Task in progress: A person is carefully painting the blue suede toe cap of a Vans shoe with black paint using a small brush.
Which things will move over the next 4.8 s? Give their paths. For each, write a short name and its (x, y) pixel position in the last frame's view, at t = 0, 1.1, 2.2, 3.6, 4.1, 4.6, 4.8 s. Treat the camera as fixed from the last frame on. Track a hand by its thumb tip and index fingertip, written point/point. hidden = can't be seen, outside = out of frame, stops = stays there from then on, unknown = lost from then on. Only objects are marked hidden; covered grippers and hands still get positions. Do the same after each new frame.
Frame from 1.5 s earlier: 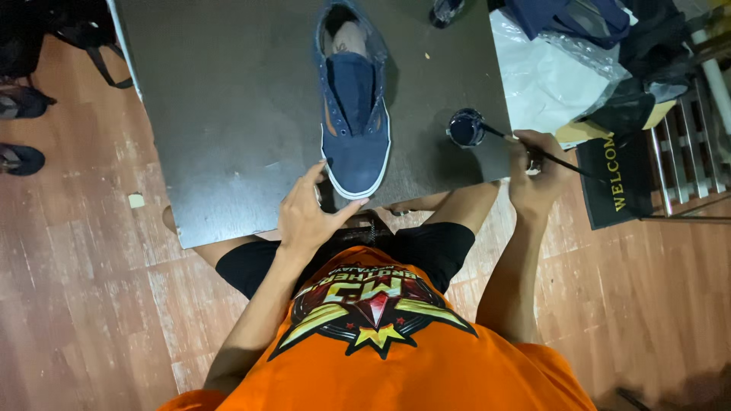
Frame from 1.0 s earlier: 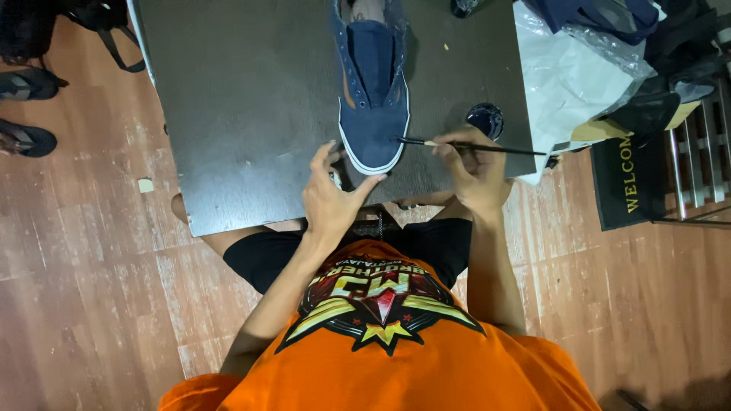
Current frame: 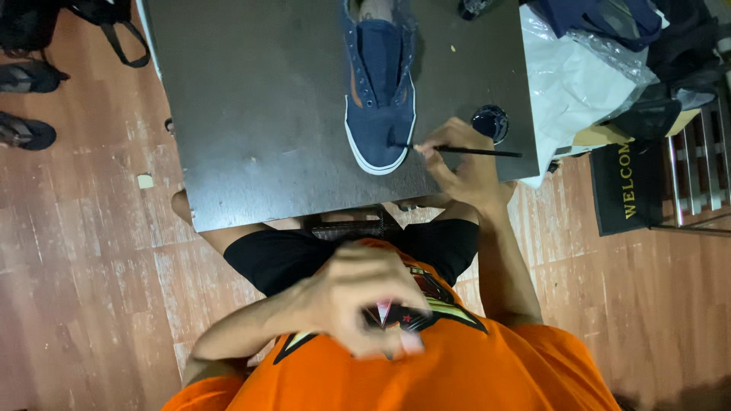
thin black paintbrush: (457, 150) (470, 144) (521, 150) (469, 135) (465, 146) (474, 143) (466, 154)
left hand: (421, 345)/(424, 309) (386, 191)/(381, 189) (300, 172)/(289, 147) (374, 173)/(358, 174) (376, 170)/(355, 183) (376, 170)/(362, 174) (376, 172)/(363, 174)
right hand: (422, 149)/(419, 152) (442, 134)/(434, 140) (480, 144)/(469, 154) (440, 128)/(434, 137) (427, 144)/(424, 152) (444, 135)/(438, 140) (430, 152)/(426, 158)

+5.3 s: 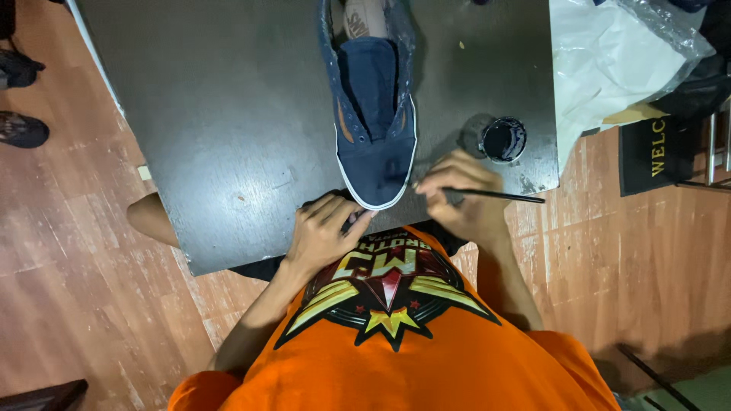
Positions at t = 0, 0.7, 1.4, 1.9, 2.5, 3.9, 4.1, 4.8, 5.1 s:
thin black paintbrush: (471, 192) (460, 198) (484, 192) (564, 185) (577, 187) (459, 193) (460, 205) (451, 204) (451, 195)
right hand: (425, 187)/(422, 193) (420, 199)/(415, 199) (444, 188)/(440, 190) (533, 164)/(525, 163) (550, 170)/(541, 172) (419, 179)/(415, 186) (417, 199)/(418, 208) (407, 191)/(406, 199) (407, 182)/(402, 191)

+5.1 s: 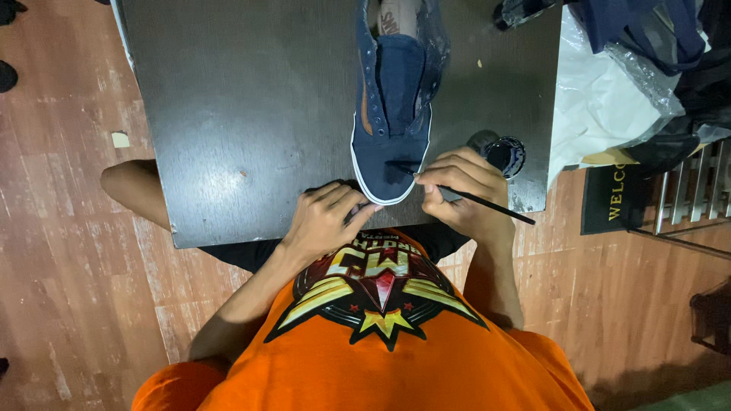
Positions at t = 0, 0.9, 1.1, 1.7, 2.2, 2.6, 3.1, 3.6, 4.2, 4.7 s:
thin black paintbrush: (465, 195) (469, 197) (466, 200) (486, 191) (482, 198) (497, 197) (558, 210) (566, 213) (510, 202) (484, 191)
right hand: (424, 177)/(418, 185) (427, 178)/(422, 186) (424, 189)/(423, 198) (450, 171)/(442, 178) (447, 183)/(443, 191) (464, 179)/(458, 186) (538, 186)/(528, 183) (551, 191)/(536, 190) (479, 204)/(463, 197) (444, 186)/(441, 190)

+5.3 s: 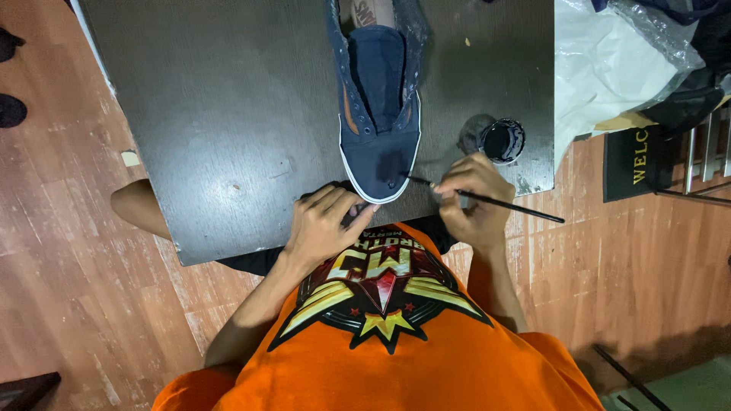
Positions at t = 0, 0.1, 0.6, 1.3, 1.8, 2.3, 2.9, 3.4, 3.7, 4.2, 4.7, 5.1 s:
thin black paintbrush: (482, 198) (476, 204) (490, 175) (483, 191) (469, 200) (479, 186) (477, 189) (480, 189) (483, 183) (468, 199) (563, 194) (548, 190)
right hand: (440, 190)/(438, 196) (435, 196)/(431, 203) (449, 162)/(444, 170) (442, 181)/(440, 187) (424, 192)/(421, 202) (438, 177)/(436, 185) (435, 184)/(434, 192) (433, 186)/(432, 193) (438, 176)/(438, 183) (422, 193)/(421, 198) (549, 171)/(538, 172) (526, 167)/(519, 168)

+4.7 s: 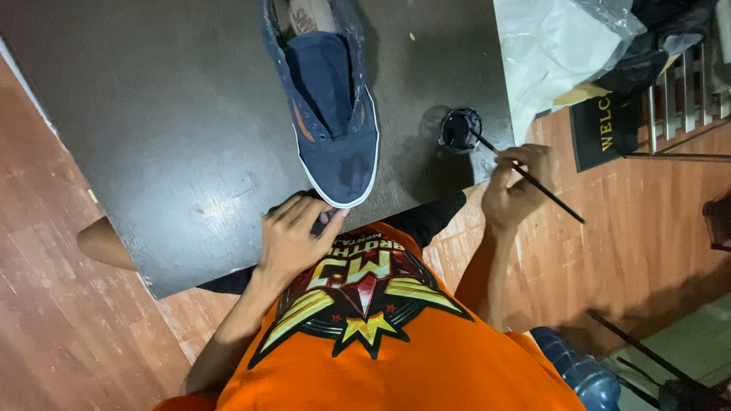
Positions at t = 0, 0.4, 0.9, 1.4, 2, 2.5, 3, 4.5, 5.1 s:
thin black paintbrush: (525, 174) (511, 172) (530, 175) (517, 178) (403, 163) (387, 160) (363, 150) (339, 147) (333, 142)
left hand: (343, 209)/(329, 216) (345, 207)/(329, 216) (344, 207)/(328, 215) (340, 207)/(327, 213) (340, 211)/(325, 216) (337, 212)/(323, 216) (315, 222)/(304, 242) (268, 245)/(270, 264) (267, 245)/(270, 264)
right hand: (509, 154)/(499, 156) (486, 152)/(481, 154) (508, 157)/(499, 162) (499, 179)/(479, 172) (359, 179)/(359, 184) (350, 174)/(353, 186) (329, 160)/(334, 177) (311, 164)/(316, 179) (303, 153)/(304, 166)

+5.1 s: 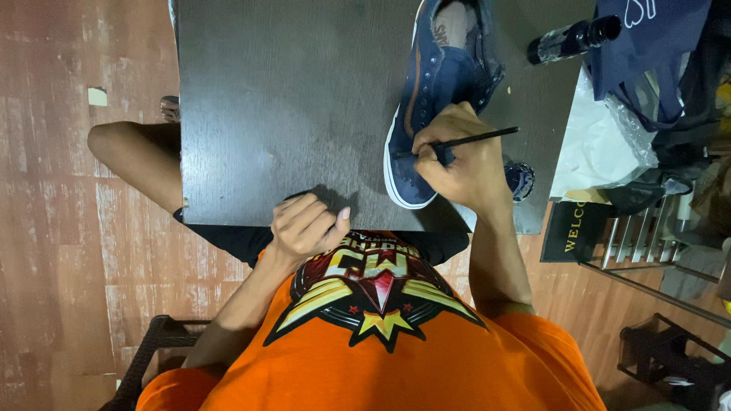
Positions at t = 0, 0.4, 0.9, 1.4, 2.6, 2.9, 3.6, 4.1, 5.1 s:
thin black paintbrush: (456, 143) (458, 147) (464, 162) (477, 174) (589, 233) (575, 243) (566, 238) (589, 243) (491, 170)
left hand: (340, 210)/(326, 230) (342, 210)/(326, 228) (345, 209)/(328, 228) (345, 209)/(327, 229) (339, 192)/(329, 221) (393, 213)/(369, 191) (417, 204)/(390, 209) (415, 207)/(390, 210) (404, 205)/(388, 207)
right hand: (422, 141)/(417, 153) (424, 146)/(421, 158) (422, 158)/(426, 169) (436, 175)/(438, 188) (552, 198)/(539, 205) (559, 227)/(554, 218) (551, 220)/(543, 216) (578, 229)/(566, 229) (439, 175)/(437, 178)

